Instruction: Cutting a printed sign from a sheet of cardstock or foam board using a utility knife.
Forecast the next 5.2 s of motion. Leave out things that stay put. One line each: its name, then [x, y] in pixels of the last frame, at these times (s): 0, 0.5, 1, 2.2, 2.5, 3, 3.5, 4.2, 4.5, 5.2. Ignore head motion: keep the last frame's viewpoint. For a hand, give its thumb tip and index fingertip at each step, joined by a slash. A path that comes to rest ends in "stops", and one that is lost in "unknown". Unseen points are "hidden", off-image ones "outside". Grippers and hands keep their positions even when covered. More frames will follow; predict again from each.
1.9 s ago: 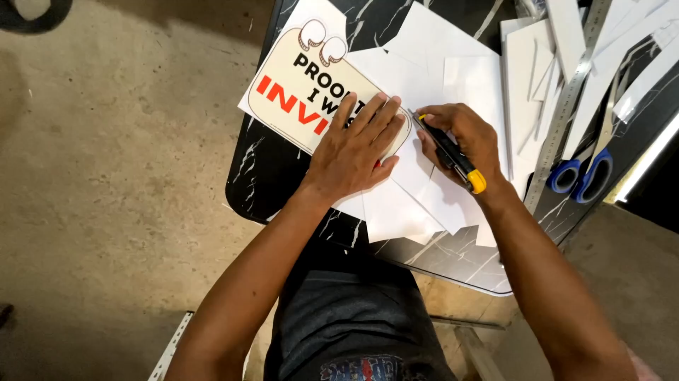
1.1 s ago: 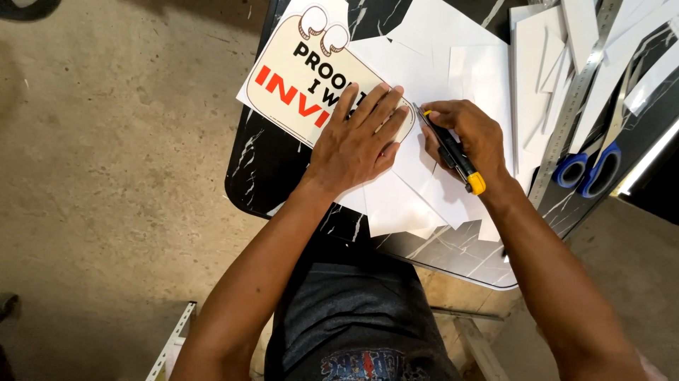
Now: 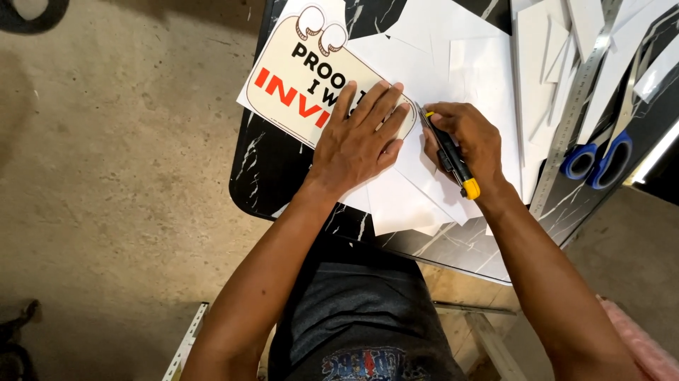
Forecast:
black and yellow utility knife: [450, 153] [452, 156] [453, 157] [440, 166] [441, 168] [438, 170] [431, 173] [422, 178] [419, 180] [415, 181]
right hand: [422, 132]/[437, 121] [424, 130]/[441, 126] [426, 131]/[443, 129] [422, 135]/[439, 135] [423, 136]/[440, 136] [423, 139]/[439, 139] [419, 144]/[436, 143] [417, 145]/[430, 148] [416, 148]/[429, 151] [413, 149]/[426, 153]

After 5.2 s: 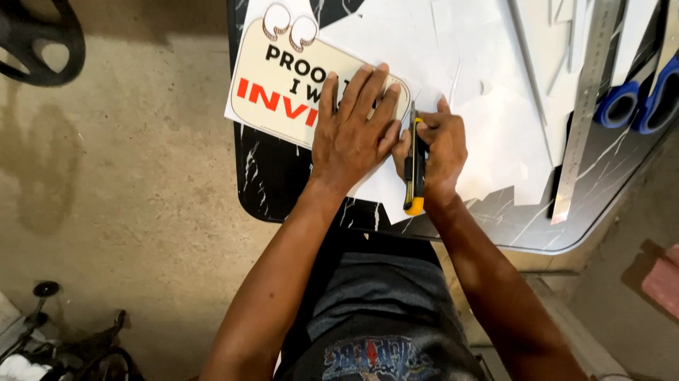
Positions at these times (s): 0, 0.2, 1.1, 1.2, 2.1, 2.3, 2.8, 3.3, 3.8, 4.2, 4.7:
black and yellow utility knife: [415, 163] [416, 164] [410, 167] [409, 168] [409, 171] [409, 172] [451, 156] [456, 118] [456, 118] [451, 124] [448, 128]
right hand: [406, 129]/[420, 131] [406, 130]/[421, 132] [403, 132]/[416, 136] [405, 131]/[416, 137] [403, 134]/[416, 139] [401, 137]/[417, 140] [430, 121]/[450, 116] [412, 103]/[427, 84] [412, 105]/[425, 85] [410, 110]/[421, 94] [411, 106]/[423, 92]

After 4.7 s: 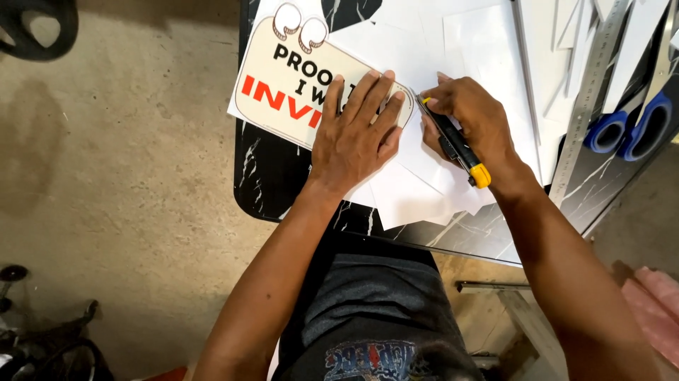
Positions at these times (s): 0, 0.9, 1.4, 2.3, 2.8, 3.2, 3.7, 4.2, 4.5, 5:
printed "Proof that I was invited" sign: [321, 89] [321, 89] [321, 89] [321, 89] [321, 89] [344, 96] [335, 90] [306, 71] [329, 114] [327, 117]
black and yellow utility knife: [453, 141] [447, 149] [436, 165] [409, 142] [575, 67] [505, 140] [494, 144] [514, 134] [510, 132] [460, 135]
left hand: [398, 130]/[400, 96] [399, 130]/[399, 96] [398, 128]/[399, 94] [390, 123]/[390, 100] [385, 126]/[393, 104] [329, 115]/[316, 88] [253, 106]/[251, 106] [189, 20]/[205, 11] [406, 53]/[412, 46] [411, 84]/[414, 87]
right hand: [420, 116]/[433, 104] [421, 120]/[438, 114] [416, 129]/[431, 124] [412, 126]/[423, 100] [539, 91]/[558, 78] [474, 148]/[474, 167] [483, 133]/[458, 149] [487, 137]/[479, 133] [480, 141]/[473, 121] [434, 146]/[428, 147]

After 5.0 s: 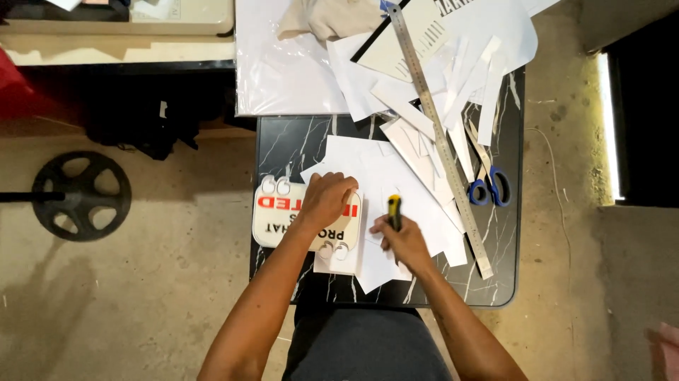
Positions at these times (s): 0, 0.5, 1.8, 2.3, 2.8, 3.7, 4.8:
printed "Proof that I was invited" sign: [307, 217] [315, 194] [314, 188] stops
black and yellow utility knife: [395, 214] [430, 210] [398, 210] [396, 212] [398, 215] [397, 219] [399, 224]
left hand: [350, 189]/[353, 190] [357, 203]/[355, 184] [364, 214]/[360, 188] stops
right hand: [379, 223]/[378, 225] [406, 208]/[410, 199] [374, 200]/[382, 190] [375, 202]/[381, 196] [376, 205]/[384, 199] [379, 209]/[385, 204] [380, 210]/[387, 205]

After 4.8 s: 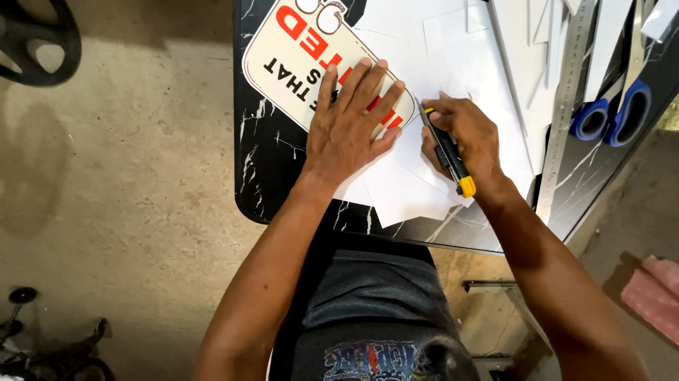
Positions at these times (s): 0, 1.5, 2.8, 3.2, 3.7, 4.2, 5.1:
black and yellow utility knife: [449, 151] [437, 161] [422, 165] [420, 166] [413, 169] [407, 171] [468, 159]
right hand: [423, 126]/[438, 120] [420, 134]/[433, 130] [415, 136]/[427, 137] [413, 137]/[425, 138] [410, 139]/[421, 144] [406, 143]/[416, 147] [447, 128]/[467, 127]

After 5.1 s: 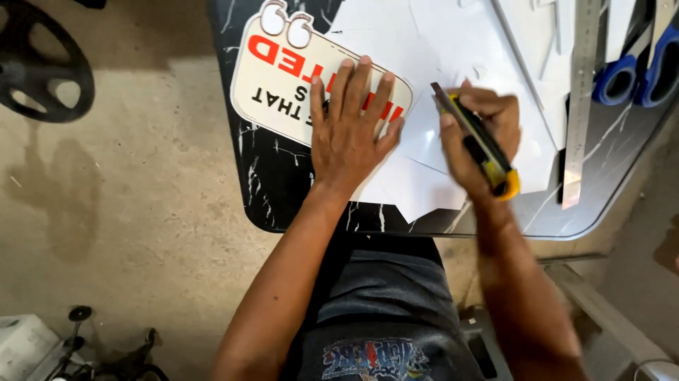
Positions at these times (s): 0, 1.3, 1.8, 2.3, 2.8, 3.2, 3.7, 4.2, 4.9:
black and yellow utility knife: [476, 142] [450, 127] [448, 133] [445, 141] [432, 150] [421, 153] [422, 157] [416, 161] [422, 171]
right hand: [448, 112]/[470, 108] [420, 107]/[427, 94] [420, 112]/[433, 105] [421, 117]/[432, 109] [412, 122]/[427, 116] [411, 123]/[423, 120] [409, 126]/[424, 125] [407, 131]/[420, 130] [409, 140]/[423, 141]

